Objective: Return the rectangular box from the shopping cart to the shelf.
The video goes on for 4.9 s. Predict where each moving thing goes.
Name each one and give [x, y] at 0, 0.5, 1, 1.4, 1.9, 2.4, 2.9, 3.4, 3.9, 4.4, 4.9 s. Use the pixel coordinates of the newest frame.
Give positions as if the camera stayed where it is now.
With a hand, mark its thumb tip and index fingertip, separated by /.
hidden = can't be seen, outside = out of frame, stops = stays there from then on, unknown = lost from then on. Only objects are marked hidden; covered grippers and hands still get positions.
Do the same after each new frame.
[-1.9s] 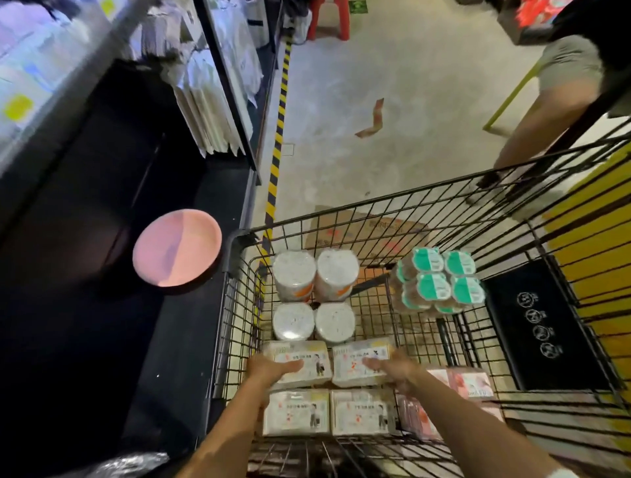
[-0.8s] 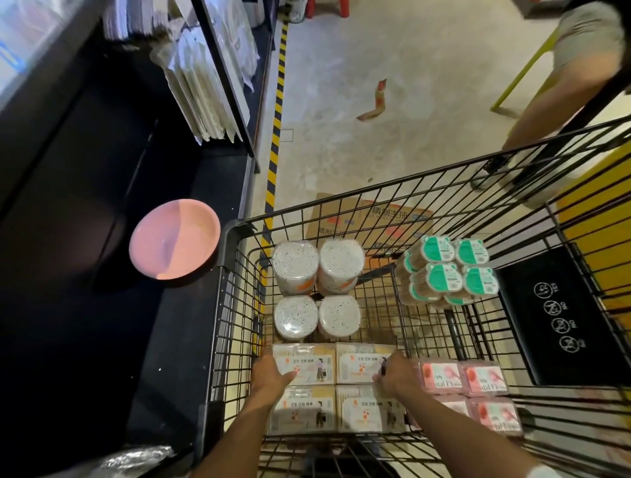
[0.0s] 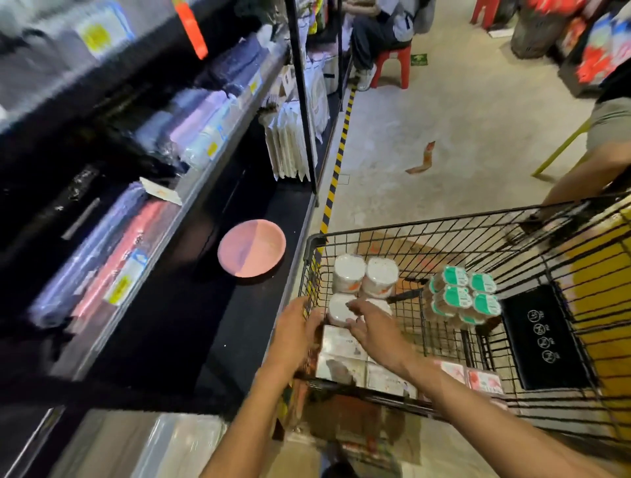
left hand: [316, 307]/[309, 296] outside unknown
right hand: [347, 320]/[346, 302] outside/[220, 443] unknown

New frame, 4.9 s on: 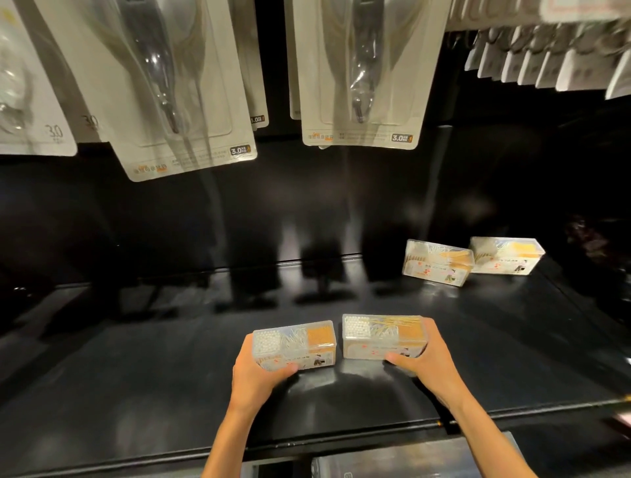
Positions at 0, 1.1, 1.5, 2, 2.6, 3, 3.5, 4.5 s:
clear rectangular cotton swab box: [295, 346] [547, 391] outside outside outside outside outside outside
clear rectangular cotton swab box: [385, 337] outside outside outside outside outside outside outside
left hand: [295, 373]/[274, 340] [534, 408]/[522, 380] outside outside outside outside outside outside
right hand: [387, 362]/[404, 326] outside outside outside outside outside outside outside

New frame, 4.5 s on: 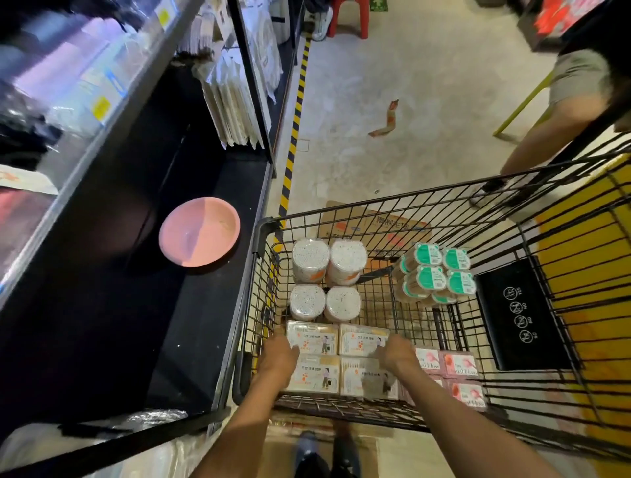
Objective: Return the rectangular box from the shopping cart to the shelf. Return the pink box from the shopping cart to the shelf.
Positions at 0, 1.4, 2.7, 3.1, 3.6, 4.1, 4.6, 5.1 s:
clear rectangular cotton swab box: outside outside outside outside outside outside outside [368, 437]

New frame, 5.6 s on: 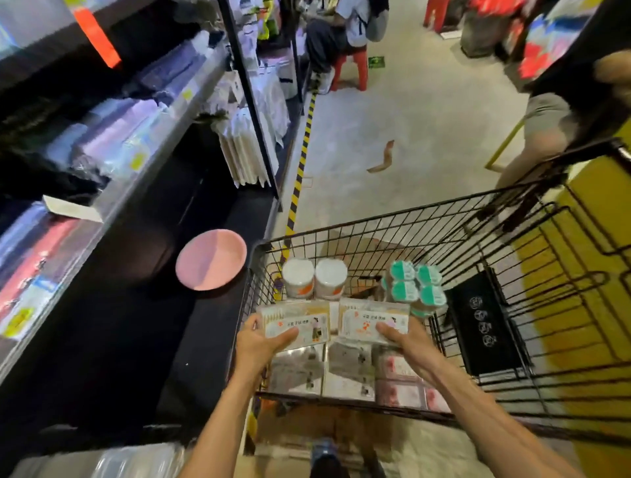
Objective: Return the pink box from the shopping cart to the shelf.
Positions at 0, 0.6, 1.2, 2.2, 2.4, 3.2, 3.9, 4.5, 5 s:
clear rectangular cotton swab box: [294, 324] [303, 338] [301, 344] stops
clear rectangular cotton swab box: [374, 319] [352, 341] [349, 347] stops
pink dental floss box: [399, 366] [399, 366] [399, 366] [399, 366] [399, 366] [406, 364] [409, 354] [396, 329] [385, 324]
pink dental floss box: hidden [434, 369] [434, 369] [434, 369] [434, 369] [435, 368] [433, 372] [429, 372] [424, 360]
left hand: [296, 335]/[276, 321] [304, 342]/[288, 328] [293, 344]/[286, 339] [384, 340]/[377, 333] [404, 358]/[391, 353] [398, 362]/[386, 347] [416, 362]/[422, 355] [403, 346]/[392, 324] [391, 341]/[382, 323]
right hand: [379, 331]/[378, 318] [352, 344]/[356, 342] [357, 357]/[367, 344] [446, 362]/[452, 365] [439, 372]/[440, 369] [435, 376]/[441, 364] [429, 385]/[445, 367] [414, 372]/[443, 371] [414, 364]/[425, 358]

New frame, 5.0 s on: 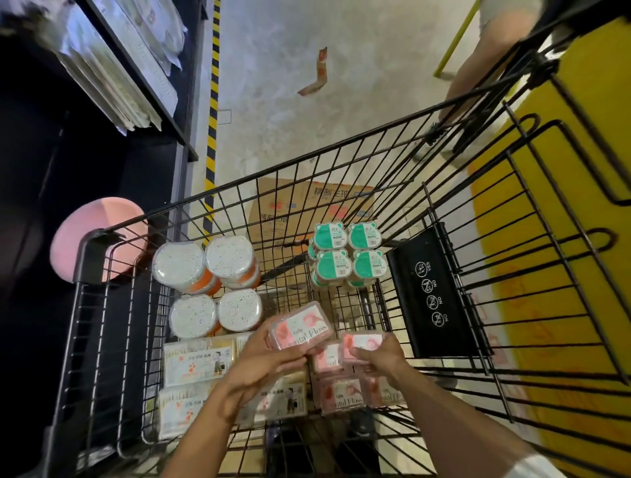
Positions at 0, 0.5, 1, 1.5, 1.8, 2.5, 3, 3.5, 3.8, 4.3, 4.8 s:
pink dental floss box: [301, 327] [197, 341] hidden hidden hidden hidden hidden hidden hidden hidden hidden
pink dental floss box: [363, 347] [321, 312] hidden hidden hidden hidden hidden hidden hidden hidden hidden
left hand: [307, 358]/[299, 322] [211, 392]/[193, 322] unknown
right hand: [351, 356]/[366, 341] [309, 337]/[321, 285] unknown

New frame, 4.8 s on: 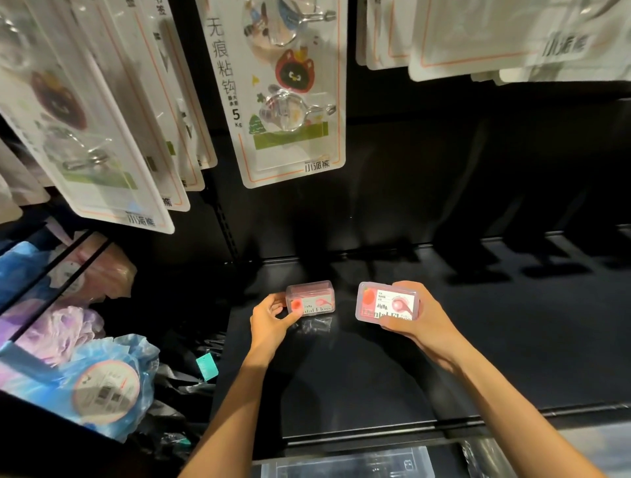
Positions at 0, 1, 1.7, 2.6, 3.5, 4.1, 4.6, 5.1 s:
pink dental floss box: [387, 304] [375, 300] [369, 295] [364, 289] hidden hidden hidden hidden
left hand: [303, 311]/[292, 298] [346, 381]/[349, 358] [342, 393]/[351, 367] [341, 389]/[351, 366] outside unknown
right hand: [380, 326]/[390, 292] [372, 320]/[381, 292] [375, 310]/[386, 285] [378, 305]/[393, 279] unknown

